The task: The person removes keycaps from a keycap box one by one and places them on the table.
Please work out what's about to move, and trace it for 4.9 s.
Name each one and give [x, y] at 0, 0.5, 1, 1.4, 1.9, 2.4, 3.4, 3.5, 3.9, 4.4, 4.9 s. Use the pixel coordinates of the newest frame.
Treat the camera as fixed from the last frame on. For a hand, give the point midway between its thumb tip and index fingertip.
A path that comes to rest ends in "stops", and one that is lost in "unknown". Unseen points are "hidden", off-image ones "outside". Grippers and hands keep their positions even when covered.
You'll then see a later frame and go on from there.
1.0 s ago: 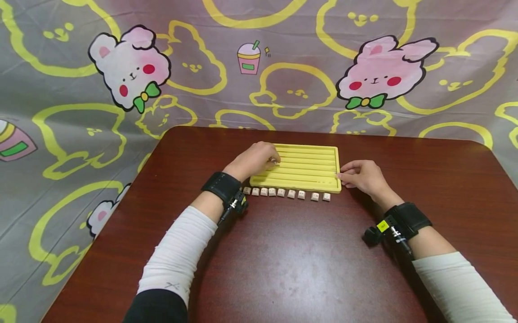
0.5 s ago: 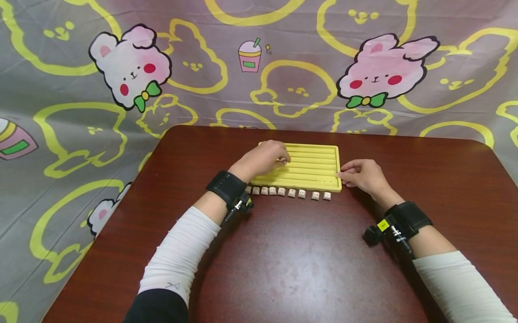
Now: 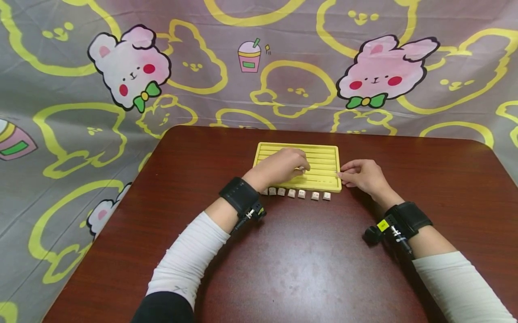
small cream keycap: [302, 169] [319, 177] [333, 185] [338, 190] [340, 194] stops
left hand: [294, 172] [310, 180] [323, 189] [326, 193] [326, 196] [324, 198] [325, 199] [325, 200] [326, 200] stops

